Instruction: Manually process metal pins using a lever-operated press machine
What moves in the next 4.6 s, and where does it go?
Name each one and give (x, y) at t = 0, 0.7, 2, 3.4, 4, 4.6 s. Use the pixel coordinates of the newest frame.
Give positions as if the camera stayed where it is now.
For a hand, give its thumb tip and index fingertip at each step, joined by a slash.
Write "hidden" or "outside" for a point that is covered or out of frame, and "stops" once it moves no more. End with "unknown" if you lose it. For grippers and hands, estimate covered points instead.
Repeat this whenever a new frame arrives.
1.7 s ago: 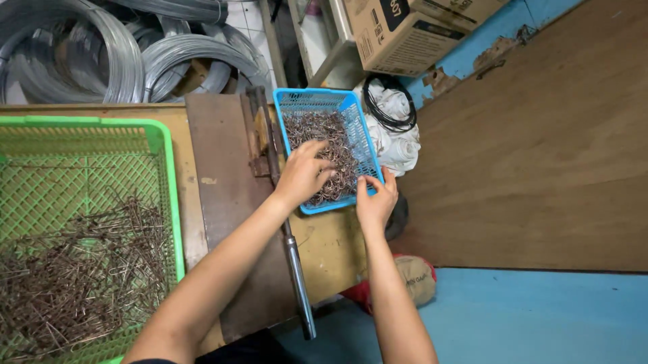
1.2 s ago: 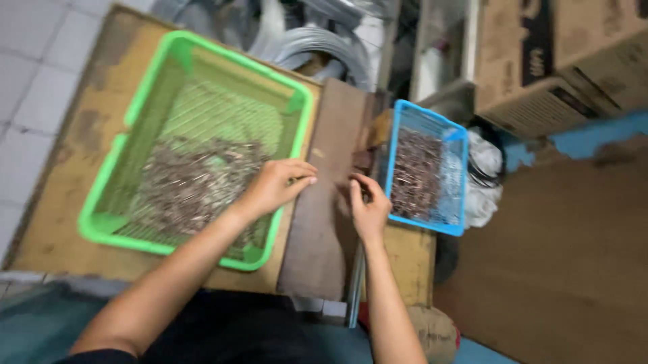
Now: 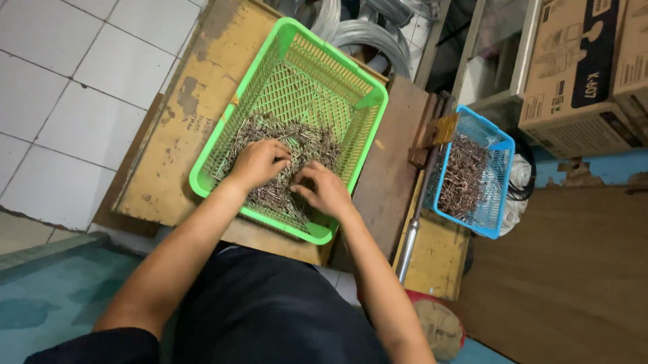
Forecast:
steel press lever: (418, 207) (418, 207) (418, 207) (452, 220) (443, 225) (432, 219)
thin metal pins: hidden (309, 163) (323, 143) (434, 148) (444, 150) (448, 149)
left hand: (285, 163)/(287, 162) (304, 164)/(306, 161) (313, 146)/(311, 138) (425, 143)/(427, 141) (441, 148)/(444, 145) (441, 148)/(442, 144)
right hand: (296, 192)/(298, 185) (315, 165)/(321, 144) (384, 181)/(390, 174) (449, 219)/(454, 230) (441, 223)/(445, 232) (431, 219)/(428, 225)

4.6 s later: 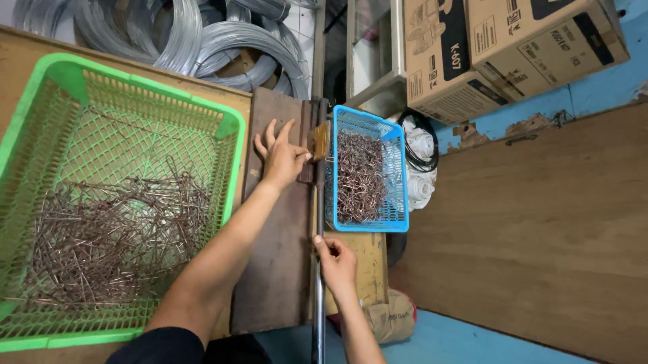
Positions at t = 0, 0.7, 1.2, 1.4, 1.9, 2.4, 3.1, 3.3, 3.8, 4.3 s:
steel press lever: (320, 239) (320, 232) (317, 222) (318, 224) (314, 228) (325, 239) (332, 233) (324, 233) stops
thin metal pins: (316, 157) (319, 160) (316, 158) (315, 157) (314, 159) (313, 163) (310, 172) (310, 186) (312, 196) hidden
left hand: (309, 158)/(309, 153) (308, 159)/(310, 156) (309, 156)/(311, 151) (307, 157)/(309, 152) (308, 160)/(309, 156) (308, 166)/(310, 161) (306, 175)/(306, 172) (301, 190)/(301, 187) (303, 199)/(301, 195) (367, 211)/(367, 205)
right hand: (317, 241)/(318, 247) (323, 227)/(312, 259) (314, 228)/(303, 258) (316, 229)/(301, 261) (308, 238)/(314, 247) (320, 244)/(327, 251) (329, 237)/(334, 240) (320, 241)/(327, 241) (327, 228)/(333, 227) (380, 216)/(384, 218)

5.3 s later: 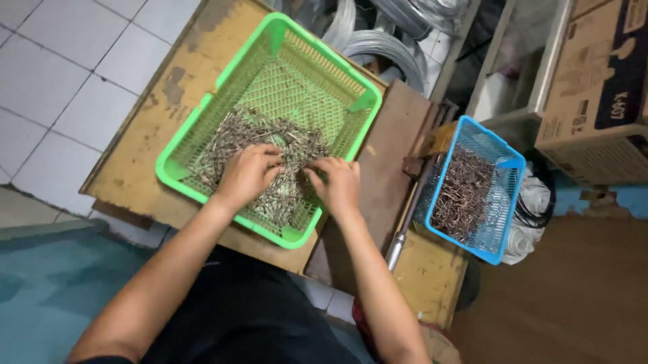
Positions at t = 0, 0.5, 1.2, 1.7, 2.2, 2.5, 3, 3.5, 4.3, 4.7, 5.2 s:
steel press lever: (406, 224) (406, 224) (406, 224) (406, 224) (406, 224) (406, 224) (406, 224) (410, 224) (432, 226) (431, 227) (427, 225)
thin metal pins: hidden hidden hidden (293, 168) (296, 147) (301, 149) (329, 149) (423, 160) (420, 147) (421, 152) (433, 155)
left hand: (278, 170)/(281, 163) (268, 176)/(273, 169) (276, 171)/(283, 168) (293, 177)/(294, 167) (288, 148)/(289, 141) (290, 151)/(291, 142) (314, 152)/(315, 145) (409, 156)/(411, 153) (409, 143)/(411, 140) (406, 149)/(409, 147) (424, 151)/(427, 149)
right hand: (304, 174)/(309, 169) (296, 171)/(292, 166) (293, 164)/(299, 146) (296, 157)/(297, 152) (303, 152)/(300, 142) (307, 152)/(308, 146) (365, 169)/(372, 162) (412, 236)/(403, 236) (445, 238)/(428, 236) (442, 238)/(427, 235) (439, 237)/(423, 234)

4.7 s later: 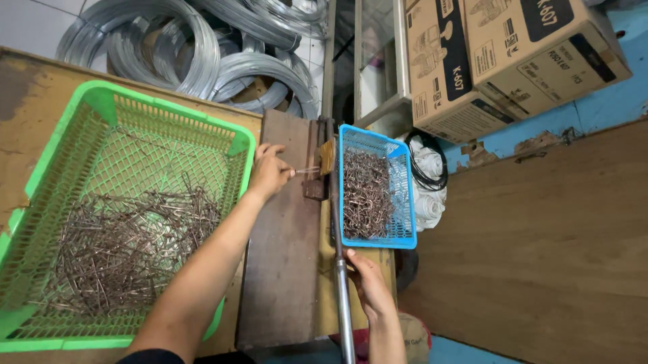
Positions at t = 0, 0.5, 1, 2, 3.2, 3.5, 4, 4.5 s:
steel press lever: (339, 247) (334, 248) (324, 250) (321, 245) (322, 249) (330, 252) (332, 250) (321, 251)
thin metal pins: (306, 171) (316, 171) (314, 171) (324, 176) (322, 173) (321, 175) (311, 192) (311, 200)
left hand: (290, 174)/(292, 171) (306, 171)/(308, 168) (307, 172)/(310, 171) (315, 176)/(317, 174) (316, 175)/(316, 171) (316, 178)/(317, 175) (303, 191)/(303, 188) (300, 202)/(299, 198)
right hand: (353, 255)/(340, 255) (349, 256)/(335, 258) (329, 259)/(323, 260) (321, 248)/(305, 279) (331, 249)/(316, 264) (365, 245)/(329, 262) (365, 242)/(329, 257) (336, 255)/(338, 257)

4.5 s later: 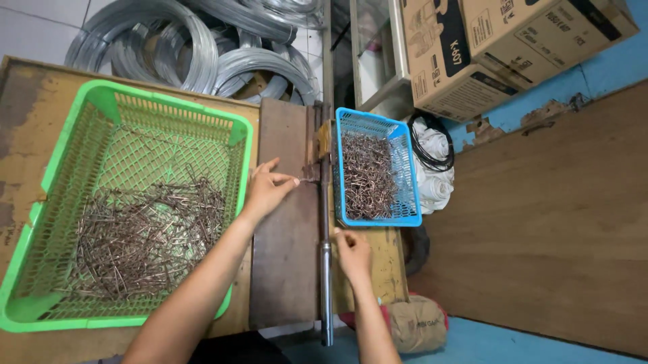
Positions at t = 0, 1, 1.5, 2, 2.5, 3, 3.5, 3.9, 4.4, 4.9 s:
thin metal pins: hidden hidden hidden hidden hidden hidden (158, 241) (162, 238) (193, 221) (306, 158)
left hand: (297, 183)/(295, 180) (382, 178)/(383, 171) (242, 226)/(245, 221) (144, 266)/(137, 248) (144, 256)/(138, 243) (130, 250)/(129, 243) (135, 249)/(141, 244) (135, 250)/(138, 241) (174, 229)/(173, 221) (292, 160)/(291, 156)
right hand: (336, 233)/(338, 236) (399, 186)/(404, 192) (282, 194)/(283, 189) (162, 254)/(155, 238) (142, 258)/(162, 254) (170, 275)/(175, 259) (170, 237)/(175, 236) (185, 228)/(185, 233) (216, 230)/(216, 226) (332, 232)/(331, 235)

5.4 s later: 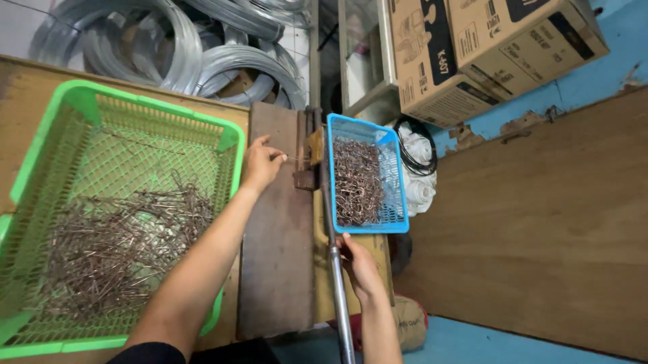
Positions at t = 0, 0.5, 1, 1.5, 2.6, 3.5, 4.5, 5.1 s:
steel press lever: (332, 237) (326, 239) (318, 241) (319, 237) (316, 233) (337, 231) (318, 246) (318, 246)
thin metal pins: (297, 159) (309, 163) (311, 162) (316, 164) (312, 166) (312, 172) (314, 214) hidden
left hand: (284, 158)/(283, 155) (302, 165)/(301, 160) (303, 163)/(305, 161) (304, 165)/(306, 162) (306, 167)/(307, 164) (308, 172)/(309, 169) (307, 216)/(307, 211) (370, 223)/(369, 212)
right hand: (345, 234)/(334, 244) (344, 238)/(328, 251) (326, 242)/(315, 252) (328, 234)/(311, 265) (320, 244)/(309, 259) (367, 222)/(342, 240) (321, 222)/(329, 218) (379, 222)/(383, 224)

